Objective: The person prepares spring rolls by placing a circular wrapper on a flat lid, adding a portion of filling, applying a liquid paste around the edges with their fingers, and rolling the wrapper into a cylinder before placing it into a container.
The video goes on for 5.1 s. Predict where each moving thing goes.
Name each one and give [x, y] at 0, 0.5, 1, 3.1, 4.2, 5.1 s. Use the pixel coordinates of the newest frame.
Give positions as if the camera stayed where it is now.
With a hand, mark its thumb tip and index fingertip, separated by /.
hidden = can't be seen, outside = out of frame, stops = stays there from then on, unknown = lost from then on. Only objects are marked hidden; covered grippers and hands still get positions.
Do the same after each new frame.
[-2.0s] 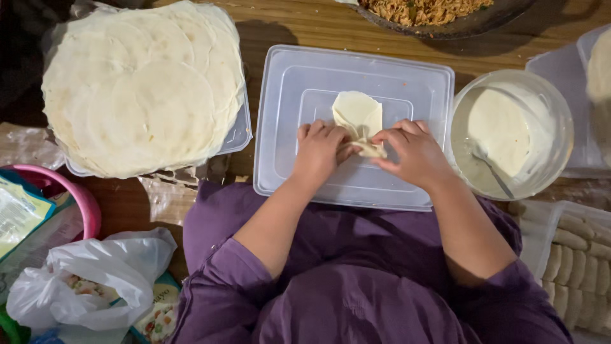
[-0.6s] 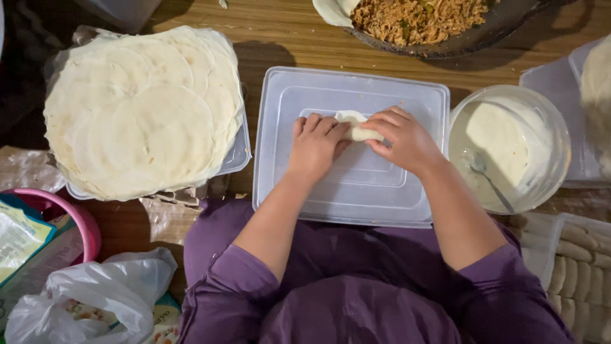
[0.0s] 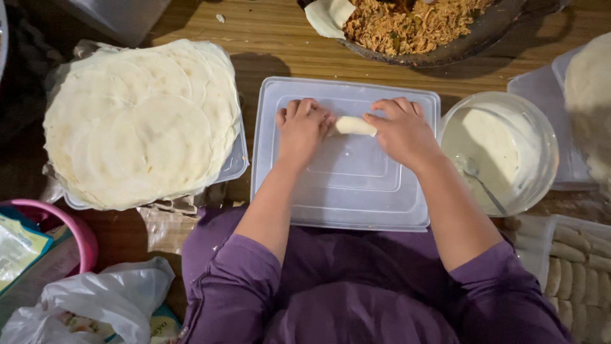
pale spring roll: [351, 126] [361, 158] [414, 248] hidden hidden hidden
round spring roll wrapper: [170, 136] [170, 136] [170, 136] [170, 136] [170, 136] [172, 165]
left hand: [332, 121]/[326, 118] [360, 160]/[366, 133] [337, 210]/[423, 216] [199, 200]/[194, 195] [124, 145]/[97, 130] [127, 183]/[126, 183]
right hand: [379, 132]/[367, 121] [363, 148]/[364, 126] [420, 302]/[440, 254] [542, 243]/[556, 219] [204, 132]/[188, 117] [169, 139]/[160, 136]

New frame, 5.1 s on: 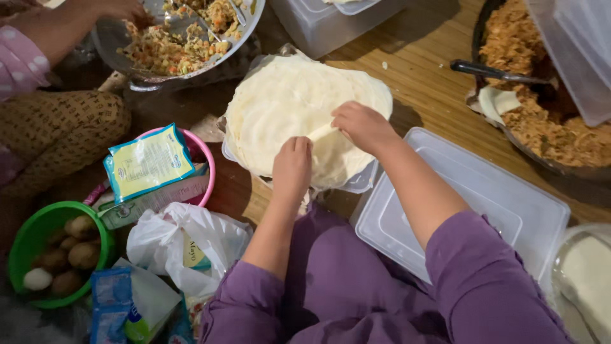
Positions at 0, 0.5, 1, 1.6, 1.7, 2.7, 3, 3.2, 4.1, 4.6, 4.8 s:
round spring roll wrapper: [327, 150] [415, 218] [513, 197] [508, 222] [512, 232] [463, 222] stops
portion of orange shredded filling: hidden hidden hidden hidden hidden hidden hidden hidden outside outside [504, 210]
left hand: [310, 147]/[308, 147] [415, 232]/[410, 227] [515, 220]/[507, 213] [522, 236]/[510, 227] [533, 234]/[527, 224] [438, 285]/[445, 262] [474, 186]/[477, 164] [457, 172]/[464, 156] [460, 173]/[463, 164] [456, 177]/[459, 167] [452, 182]/[454, 173]
right hand: [341, 131]/[336, 126] [463, 232]/[457, 228] [584, 258]/[578, 260] [568, 261]/[565, 262] [600, 267]/[591, 274] [494, 301]/[497, 289] [607, 196]/[610, 192] outside outside outside [509, 208]/[513, 199]

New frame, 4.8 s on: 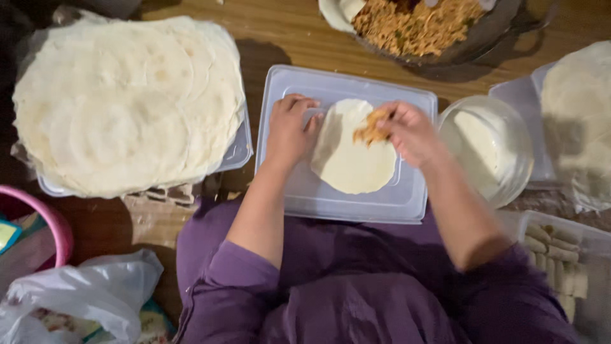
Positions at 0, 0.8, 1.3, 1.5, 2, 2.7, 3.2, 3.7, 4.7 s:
small metal spoon: [469, 185] [469, 185] [469, 185] [469, 185] [469, 185] [469, 185] [469, 179] [467, 192] [483, 173]
portion of orange shredded filling: [372, 128] [359, 151] [362, 152] [358, 156] [357, 161] [356, 159] [363, 158] [355, 159] [355, 159]
left hand: [318, 117]/[316, 107] [352, 149]/[350, 140] [349, 155]/[345, 148] [343, 146]/[343, 140] [347, 164]/[344, 146] [339, 154]/[333, 148] [378, 162]/[371, 148] [343, 144]/[341, 130] [333, 196]/[338, 191]
right hand: [376, 124]/[377, 113] [463, 55]/[475, 46] [385, 145]/[384, 137] [453, 82]/[470, 57] [367, 168]/[363, 154] [387, 160]/[381, 155] [480, 180]/[482, 185] [485, 198]/[478, 199] [491, 187]/[482, 186]

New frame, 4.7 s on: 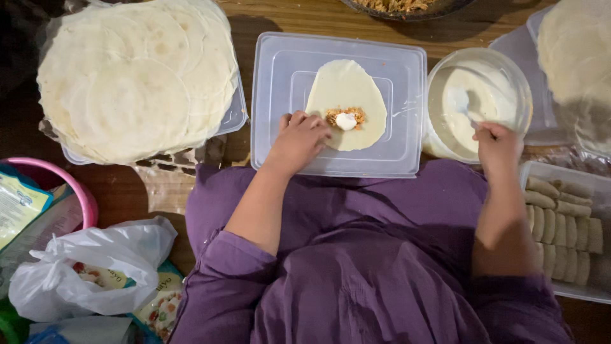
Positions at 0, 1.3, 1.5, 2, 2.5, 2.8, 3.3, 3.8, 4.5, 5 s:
round spring roll wrapper: [346, 105] [345, 95] [343, 95] [346, 98] [353, 98] [350, 95] [345, 95] [347, 97] [345, 79] [349, 73]
small metal spoon: [471, 117] [464, 139] stops
left hand: [322, 147]/[327, 141] [326, 113]/[324, 109] [321, 111]/[318, 105] [312, 115]/[311, 109] [342, 134]/[344, 112] [351, 122]/[346, 92] [336, 132]/[338, 107] [337, 116]/[337, 103] [329, 76]/[329, 68] [329, 79]/[333, 62]
right hand: [480, 130]/[472, 130] [339, 125]/[337, 108] [334, 124]/[334, 107] [375, 124]/[369, 107] [385, 125]/[383, 115] [370, 109]/[366, 107] [352, 117]/[351, 112] [353, 117]/[355, 99] [362, 74]/[358, 70] [362, 76]/[360, 61]

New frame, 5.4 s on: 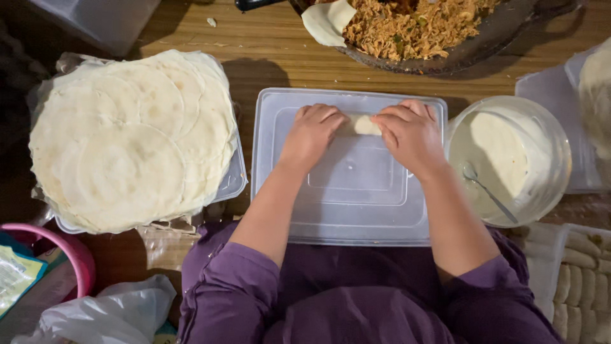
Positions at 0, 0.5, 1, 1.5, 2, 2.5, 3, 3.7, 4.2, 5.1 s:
round spring roll wrapper: [360, 125] [385, 183] [549, 334] outside hidden hidden hidden hidden hidden hidden
round spring roll wrapper: [130, 171] [130, 171] [130, 171] [130, 171] [130, 171] [130, 171] [130, 171] [143, 183] [145, 178] [378, 325]
left hand: [341, 123]/[341, 119] [376, 165]/[404, 157] [470, 275]/[546, 294] [406, 299]/[429, 268] [298, 316]/[311, 292] [180, 211]/[172, 205] [120, 189]/[87, 173] [100, 193]/[99, 193] [114, 186]/[108, 182] outside
right hand: [378, 126]/[375, 119] [397, 160]/[399, 146] outside/[548, 321] outside outside [522, 276]/[531, 263] [444, 243]/[442, 235] [445, 245]/[441, 241] [445, 247]/[440, 243] outside

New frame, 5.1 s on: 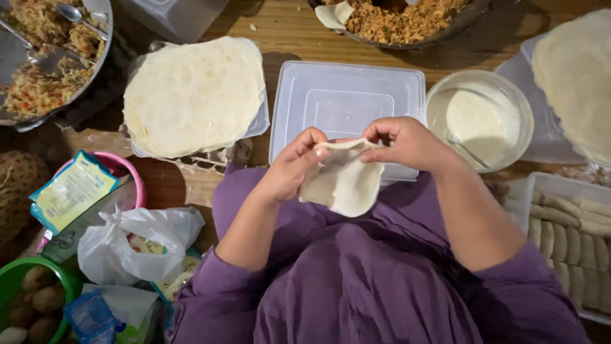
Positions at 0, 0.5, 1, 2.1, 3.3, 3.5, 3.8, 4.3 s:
round spring roll wrapper: [344, 175] [371, 165] [359, 86] [352, 121] stops
portion of orange shredded filling: hidden hidden hidden hidden [377, 22] [353, 91] [346, 111] [347, 116]
left hand: [329, 146]/[327, 143] [341, 148]/[342, 147] [335, 103]/[331, 103] [298, 74]/[295, 61] [302, 74]/[301, 71] [308, 84]/[308, 78] [334, 117]/[332, 92] [338, 121]/[337, 109]
right hand: [361, 160]/[362, 146] [393, 154]/[398, 149] [382, 107]/[387, 113] [393, 33]/[401, 27] [376, 23]/[373, 17] [354, 90]/[348, 82] [359, 112]/[348, 99] [359, 109]/[348, 110]

